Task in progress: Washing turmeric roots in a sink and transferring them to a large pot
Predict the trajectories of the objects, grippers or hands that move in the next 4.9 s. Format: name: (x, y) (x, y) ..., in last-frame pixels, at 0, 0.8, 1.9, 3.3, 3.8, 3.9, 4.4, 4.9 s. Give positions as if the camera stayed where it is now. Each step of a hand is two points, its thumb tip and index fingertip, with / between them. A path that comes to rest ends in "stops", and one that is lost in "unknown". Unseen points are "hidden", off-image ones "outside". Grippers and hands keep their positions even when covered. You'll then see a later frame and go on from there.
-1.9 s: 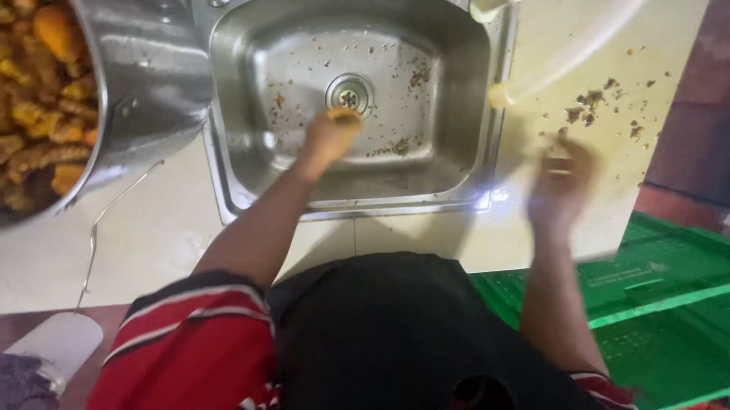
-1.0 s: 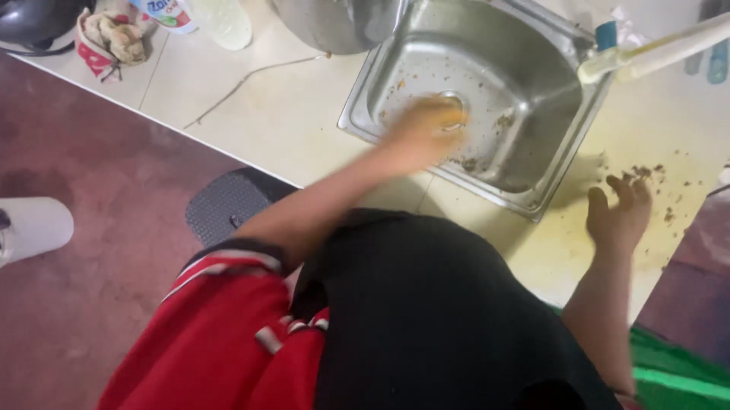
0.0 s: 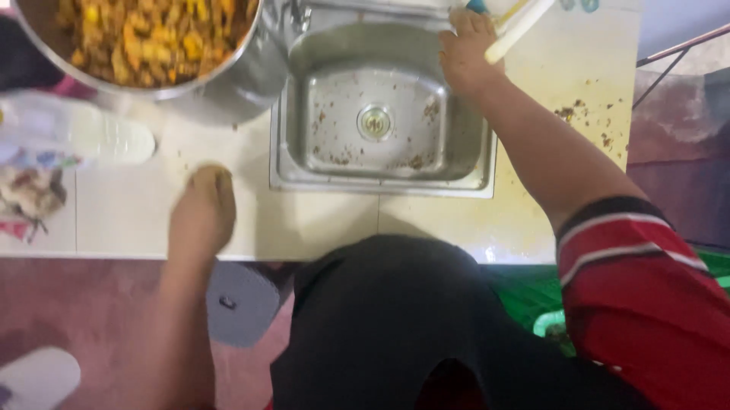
thin metal wire: (242, 151) (350, 130) hidden hidden (428, 136) (437, 129) (452, 119) (422, 127)
white and teal tap valve: (479, 9) hidden (482, 36) stops
left hand: (223, 177)/(229, 183) (336, 143)/(337, 139) (439, 113)/(435, 111) (437, 119)/(440, 122) (453, 113)/(446, 115) (464, 117)/(452, 120) (474, 91)/(470, 103) (437, 100)/(442, 105)

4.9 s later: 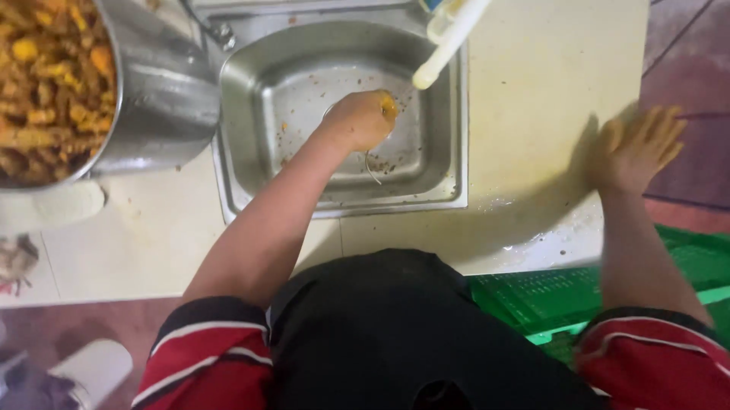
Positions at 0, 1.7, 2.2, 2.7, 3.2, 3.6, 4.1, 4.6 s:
thin metal wire: (366, 157) hidden hidden hidden hidden (184, 226) (161, 228) (102, 260)
left hand: (383, 121)/(393, 123) (430, 96)/(447, 100) (387, 95)/(382, 112) (409, 98)/(423, 92) (216, 159)/(241, 174) (119, 230)/(178, 213) (90, 248)/(120, 231) (49, 269)/(71, 251)
right hand: (600, 128)/(637, 108) (441, 94)/(433, 90) (394, 69)/(393, 78) (429, 91)/(422, 90) (416, 75)/(415, 84) (380, 80)/(383, 90) (350, 138)/(346, 134) (411, 70)/(416, 75)

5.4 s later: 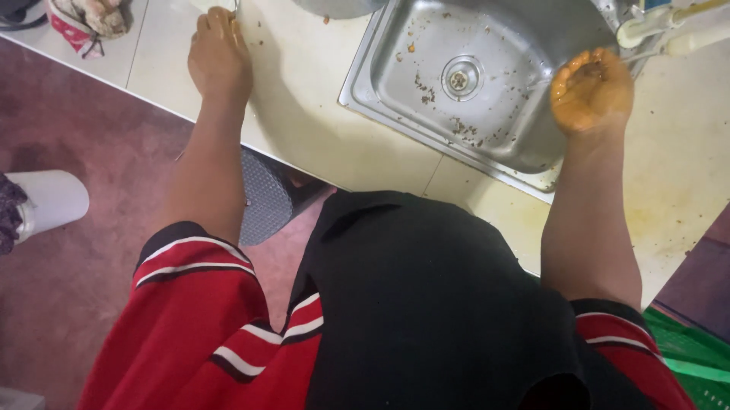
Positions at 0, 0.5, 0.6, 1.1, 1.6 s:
thin metal wire: (236, 11) (208, 80) stops
left hand: (232, 24)/(229, 24) (266, 46)/(246, 27) (294, 49)/(250, 23) (444, 122)/(435, 83) (394, 172)/(377, 98)
right hand: (598, 54)/(600, 57) (595, 64)/(602, 65) (592, 69)/(602, 68) (597, 59)/(601, 64) (593, 56)/(595, 58)

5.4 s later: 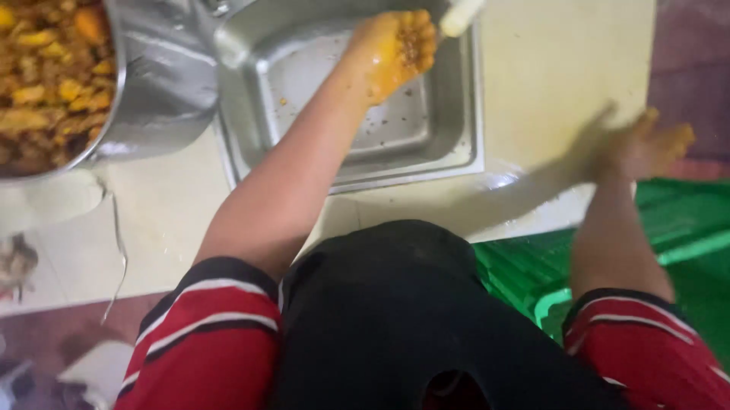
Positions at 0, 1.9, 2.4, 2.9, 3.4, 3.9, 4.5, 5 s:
left hand: (417, 22)/(429, 15) (441, 42)/(424, 29) outside outside/(459, 17) (388, 74)/(378, 77) (364, 75)/(370, 83) (475, 8)/(476, 28) (422, 53)/(408, 23)
right hand: (641, 108)/(672, 112) (466, 53)/(498, 12) (467, 50)/(498, 10) (479, 26)/outside (462, 26)/outside (424, 23)/(409, 35) (456, 9)/(437, 43) outside

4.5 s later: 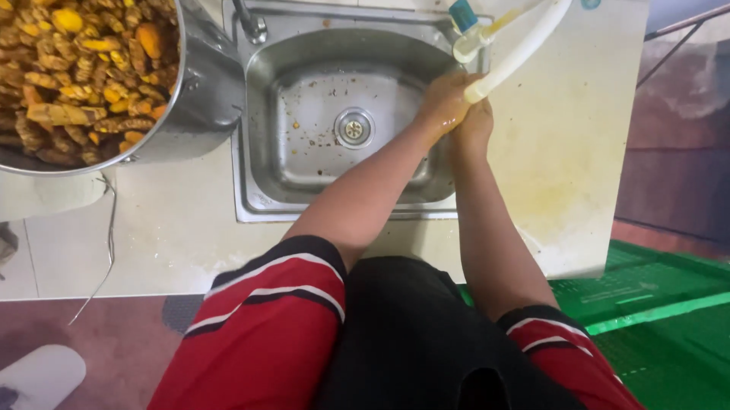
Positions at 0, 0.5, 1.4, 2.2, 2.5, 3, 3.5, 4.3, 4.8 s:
left hand: (486, 78)/(485, 94) (437, 107)/(426, 80) (426, 78)/(443, 82) (422, 78)/(440, 76) (420, 78)/(441, 76) (420, 79)/(441, 77) (418, 82)/(439, 80) (409, 88)/(428, 89) unknown
right hand: (471, 76)/(450, 101) (447, 30)/(427, 38) (444, 96)/(419, 93) (442, 90)/(420, 89) (442, 92)/(423, 91) (443, 96)/(429, 95) (440, 100)/(432, 101) (432, 101)/(431, 108) outside

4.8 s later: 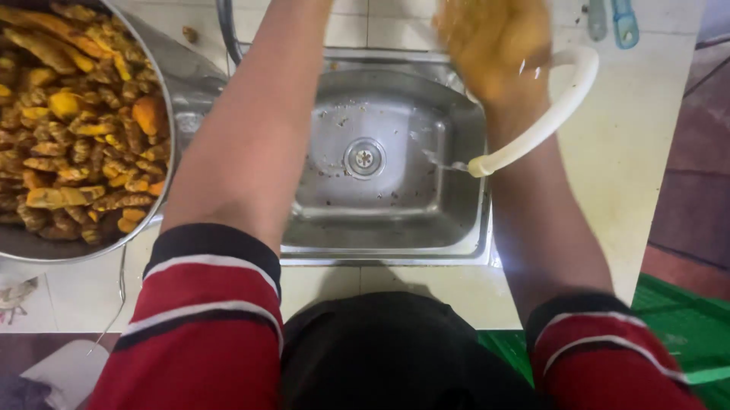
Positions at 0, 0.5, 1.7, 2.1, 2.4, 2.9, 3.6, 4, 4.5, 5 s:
right hand: outside (449, 130)/(445, 138) (497, 171)/(489, 167) (499, 135)/(494, 120) (468, 113)/(493, 74) (476, 160)/(479, 154) (513, 160)/(531, 138) (543, 128)/(596, 108) (530, 80)/(566, 50) (463, 228)/(471, 199)

